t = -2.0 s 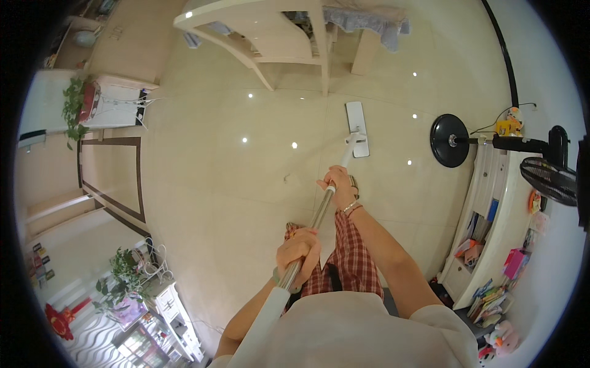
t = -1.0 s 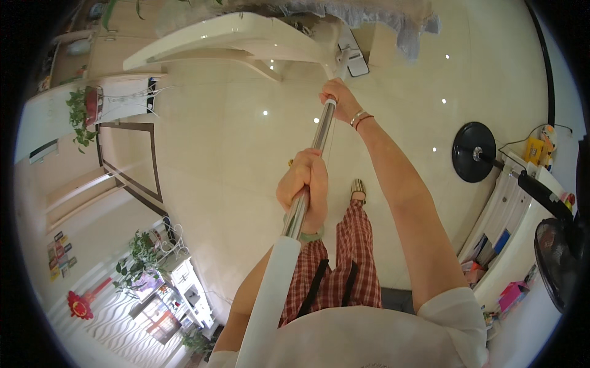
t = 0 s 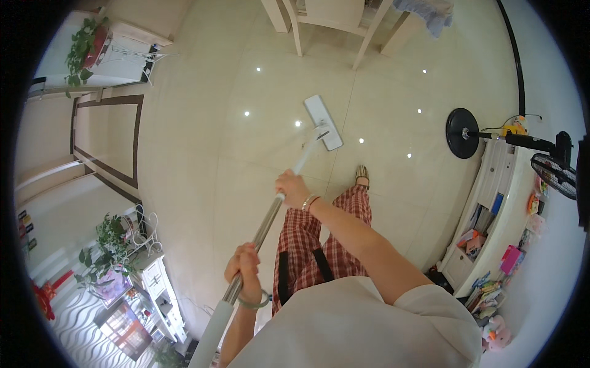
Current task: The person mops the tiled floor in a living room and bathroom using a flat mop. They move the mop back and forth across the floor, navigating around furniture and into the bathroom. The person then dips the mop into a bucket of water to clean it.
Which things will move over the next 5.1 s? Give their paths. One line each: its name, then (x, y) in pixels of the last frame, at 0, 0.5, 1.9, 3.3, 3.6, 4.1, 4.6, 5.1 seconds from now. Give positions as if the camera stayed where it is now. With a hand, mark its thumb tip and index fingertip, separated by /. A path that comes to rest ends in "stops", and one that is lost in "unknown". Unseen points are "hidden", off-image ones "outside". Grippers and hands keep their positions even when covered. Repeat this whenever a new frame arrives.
white flat mop with metal handle: (273, 211) (307, 192) (256, 209) (270, 200) (273, 205) (402, 242) (367, 267) (280, 230)
left hand: (244, 252)/(251, 267) (284, 224)/(283, 243) (212, 240)/(216, 257) (237, 228)/(229, 243) (245, 247)/(234, 259) (407, 254)/(398, 261) (366, 281)/(355, 287) (263, 257)/(245, 265)
right hand: (282, 194)/(281, 192) (316, 180)/(316, 178) (270, 196)/(270, 195) (281, 187)/(281, 184) (279, 189)/(281, 189) (400, 231)/(401, 230) (367, 254)/(369, 256) (289, 211)/(290, 213)

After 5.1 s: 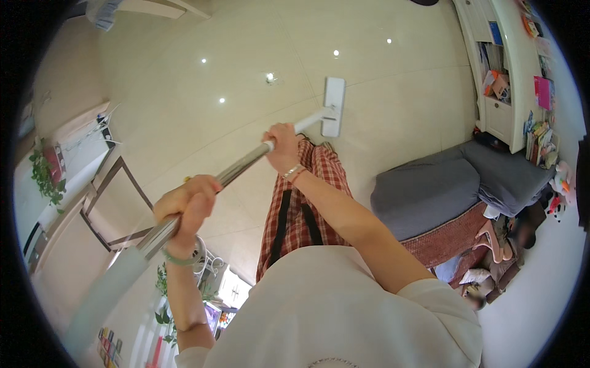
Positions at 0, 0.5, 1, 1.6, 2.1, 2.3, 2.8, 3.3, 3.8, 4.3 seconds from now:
white flat mop with metal handle: (250, 159) (227, 169) (327, 125) (200, 160) (153, 202) (163, 197) (262, 108) (210, 148) (160, 206) (149, 110)
left hand: (205, 197)/(197, 219) (231, 237)/(211, 253) (326, 174)/(309, 192) (155, 202)/(166, 218) (128, 245)/(135, 258) (141, 244)/(145, 257) (232, 154)/(225, 169) (170, 191)/(176, 203) (139, 251)/(144, 261) (110, 150)/(108, 169)
right hand: (268, 140)/(270, 140) (229, 137)/(238, 138) (330, 104)/(332, 103) (230, 131)/(227, 130) (174, 182)/(172, 182) (184, 174)/(182, 174) (283, 89)/(283, 87) (241, 121)/(237, 121) (182, 180)/(180, 181) (180, 93)/(177, 92)

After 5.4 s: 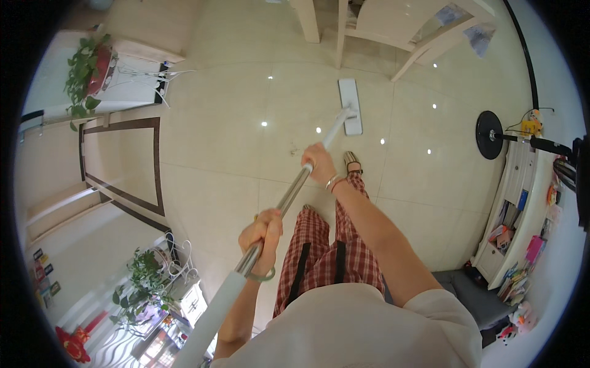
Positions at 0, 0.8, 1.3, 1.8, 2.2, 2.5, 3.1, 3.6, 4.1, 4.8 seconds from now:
white flat mop with metal handle: (298, 184) (261, 152) (289, 54) (291, 66) (255, 159) (237, 173) (229, 80) (226, 84) (236, 168) (228, 170)
left hand: (273, 222)/(270, 240) (240, 194)/(223, 208) (282, 61)/(263, 68) (285, 76)/(268, 85) (233, 193)/(224, 213) (204, 207)/(202, 226) (198, 88)/(198, 102) (194, 96)/(199, 106) (202, 204)/(208, 216) (189, 203)/(195, 218)
right hand: (305, 164)/(305, 162) (272, 138)/(274, 137) (292, 51)/(299, 53) (293, 61)/(301, 63) (269, 144)/(268, 143) (256, 158)/(256, 156) (247, 79)/(245, 78) (242, 80)/(239, 80) (256, 155)/(253, 154) (247, 161)/(244, 159)

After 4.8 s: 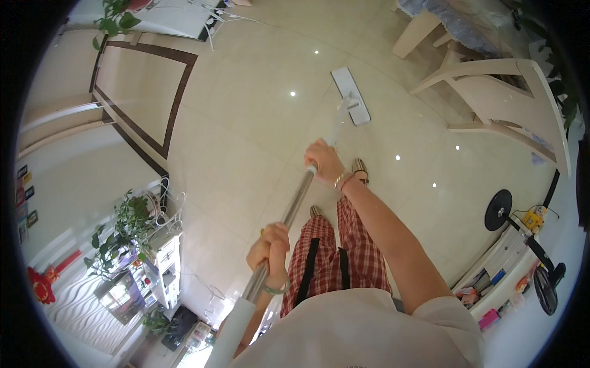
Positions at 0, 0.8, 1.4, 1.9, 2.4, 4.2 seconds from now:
white flat mop with metal handle: (303, 188) (330, 139) (283, 276) (342, 287) (333, 273) (267, 281)
left hand: (277, 241)/(277, 256) (307, 172)/(308, 191) (257, 314)/(258, 323) (327, 329)/(312, 333) (317, 317)/(301, 321) (258, 329)/(254, 334)
right hand: (309, 167)/(308, 165) (341, 122)/(338, 120) (296, 245)/(296, 245) (351, 253)/(356, 257) (343, 239)/(346, 244) (284, 241)/(280, 233)

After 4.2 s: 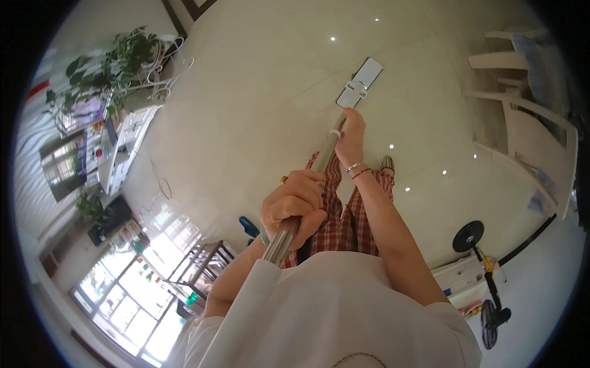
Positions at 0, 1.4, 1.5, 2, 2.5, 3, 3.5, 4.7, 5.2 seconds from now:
white flat mop with metal handle: (327, 150) (369, 179) (363, 169) (337, 118) (299, 21) outside outside hidden hidden
left hand: (322, 208)/(309, 217) (389, 242)/(378, 260) (383, 230)/(373, 249) (353, 163)/(347, 187) (301, 6)/(287, 19) outside outside unknown
right hand: (340, 125)/(345, 113) (352, 140)/(357, 145) (347, 132)/(352, 137) (322, 92)/(328, 95) (293, 23)/(300, 22) outside outside outside outside

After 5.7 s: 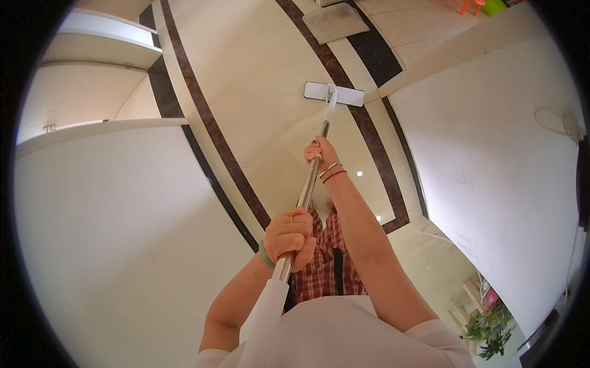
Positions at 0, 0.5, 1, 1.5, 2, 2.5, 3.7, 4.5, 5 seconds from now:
white flat mop with metal handle: (312, 175) (308, 90) (279, 59) (253, 26) outside outside outside outside outside
left hand: (313, 234)/(290, 246) (297, 100)/(273, 111) (235, 39)/(217, 59) outside/(190, 10) outside outside outside outside outside
right hand: (314, 136)/(317, 142) (314, 78)/(317, 83) (294, 64)/(297, 68) (278, 43)/(278, 44) (318, 21)/(318, 22) (333, 3)/(334, 4) (365, 2)/(361, 2) (375, 1)/outside outside

